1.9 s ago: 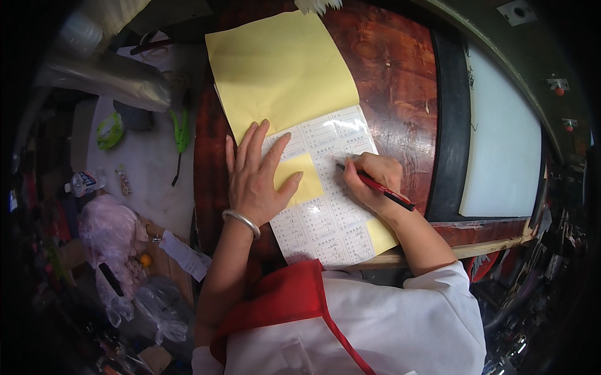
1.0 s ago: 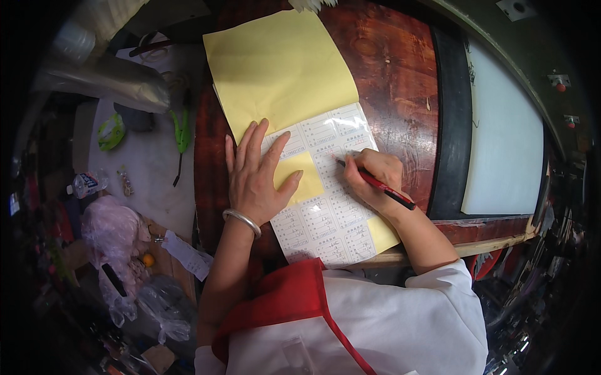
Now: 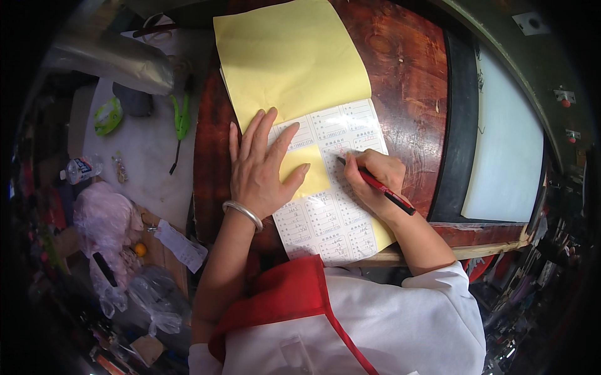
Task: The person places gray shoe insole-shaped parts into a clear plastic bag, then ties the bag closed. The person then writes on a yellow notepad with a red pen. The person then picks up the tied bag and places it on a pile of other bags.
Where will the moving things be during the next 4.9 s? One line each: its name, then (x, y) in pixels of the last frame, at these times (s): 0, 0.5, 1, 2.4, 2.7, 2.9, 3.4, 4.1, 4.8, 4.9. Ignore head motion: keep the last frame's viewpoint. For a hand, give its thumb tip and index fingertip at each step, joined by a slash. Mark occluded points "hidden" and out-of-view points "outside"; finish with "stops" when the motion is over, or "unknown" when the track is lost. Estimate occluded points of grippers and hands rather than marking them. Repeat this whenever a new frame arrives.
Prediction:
red and black pen: (377, 185) (391, 187) (381, 190) (385, 197) (386, 197) (386, 199) (388, 198) (391, 192) (418, 174) (419, 169)
right hand: (348, 157)/(356, 170) (360, 159)/(368, 174) (353, 163)/(367, 178) (358, 168)/(370, 184) (359, 167)/(371, 184) (361, 166)/(372, 183) (365, 166)/(374, 181) (365, 163)/(374, 179) (386, 151)/(390, 169) (392, 144)/(394, 160)

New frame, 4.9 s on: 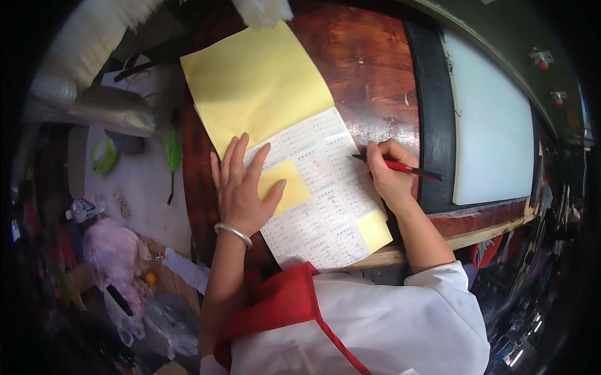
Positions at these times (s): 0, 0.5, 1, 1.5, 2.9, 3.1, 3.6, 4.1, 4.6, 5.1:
red and black pen: (397, 166) (383, 165) (377, 169) (377, 170) (424, 139) (421, 140) (418, 141) (403, 160) (388, 168) (386, 169)
right hand: (366, 146)/(370, 162) (351, 142)/(360, 156) (351, 147)/(366, 162) (352, 146)/(365, 161) (394, 112)/(402, 135) (393, 114)/(403, 137) (392, 116)/(399, 134) (378, 137)/(379, 151) (361, 144)/(367, 159) (359, 146)/(366, 161)

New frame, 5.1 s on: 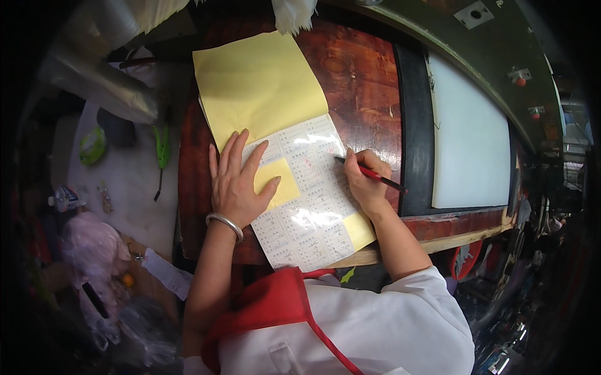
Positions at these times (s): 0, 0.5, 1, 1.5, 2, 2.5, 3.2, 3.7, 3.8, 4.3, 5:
red and black pen: (371, 173) (370, 177) (396, 163) (400, 152) (398, 158) (390, 169) (373, 177) stops
left hand: (271, 179)/(263, 144) (272, 179)/(264, 145) (288, 173)/(273, 139) (296, 165)/(284, 135) (294, 167)/(280, 134) (285, 171)/(272, 139) (268, 180)/(261, 146) stops
right hand: (347, 151)/(353, 166) (348, 152)/(354, 167) (373, 145)/(374, 159) (379, 130)/(379, 144) (376, 133)/(381, 153) (370, 147)/(368, 164) (347, 155)/(352, 171) stops

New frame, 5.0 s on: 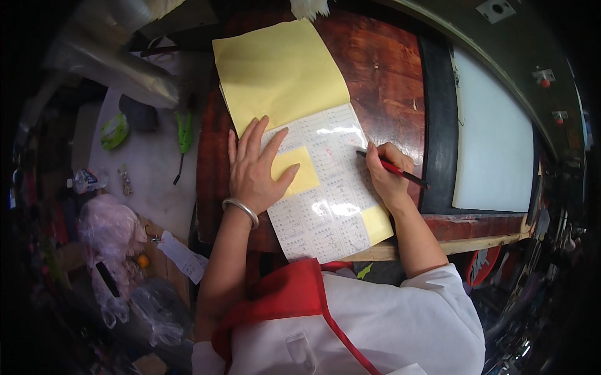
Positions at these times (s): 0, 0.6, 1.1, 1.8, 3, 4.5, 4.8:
red and black pen: (393, 169) (394, 167) (391, 168) (391, 168) (405, 167) (394, 174) (395, 173)

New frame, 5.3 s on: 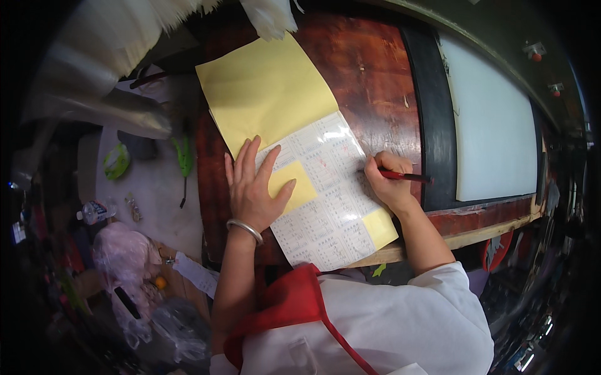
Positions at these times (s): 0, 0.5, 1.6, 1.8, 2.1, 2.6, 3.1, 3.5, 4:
red and black pen: (394, 175) (406, 141) (370, 120) (364, 112) (353, 113) (335, 114) (332, 118) stops
left hand: (288, 182)/(277, 150) (290, 179)/(278, 148) (291, 161)/(252, 129) (290, 161)/(250, 130) (291, 164)/(255, 131) (295, 162)/(257, 130) unknown
right hand: (369, 155)/(378, 170) (376, 120)/(382, 140) (340, 101)/(348, 117) (332, 94)/(341, 109) (317, 96)/(328, 109) (300, 105)/(317, 118) stops

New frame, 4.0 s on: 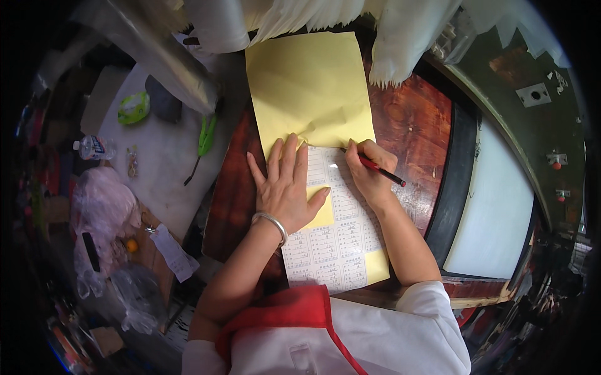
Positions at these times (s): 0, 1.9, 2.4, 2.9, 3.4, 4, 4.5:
red and black pen: (373, 166) (386, 174) (381, 175) (412, 169) (419, 145) (412, 156) (407, 161)
right hand: (351, 143)/(359, 158) (361, 152)/(368, 168) (357, 153)/(362, 166) (378, 152)/(384, 161) (395, 127)/(393, 136) (390, 137)/(391, 150) (385, 141)/(384, 154)

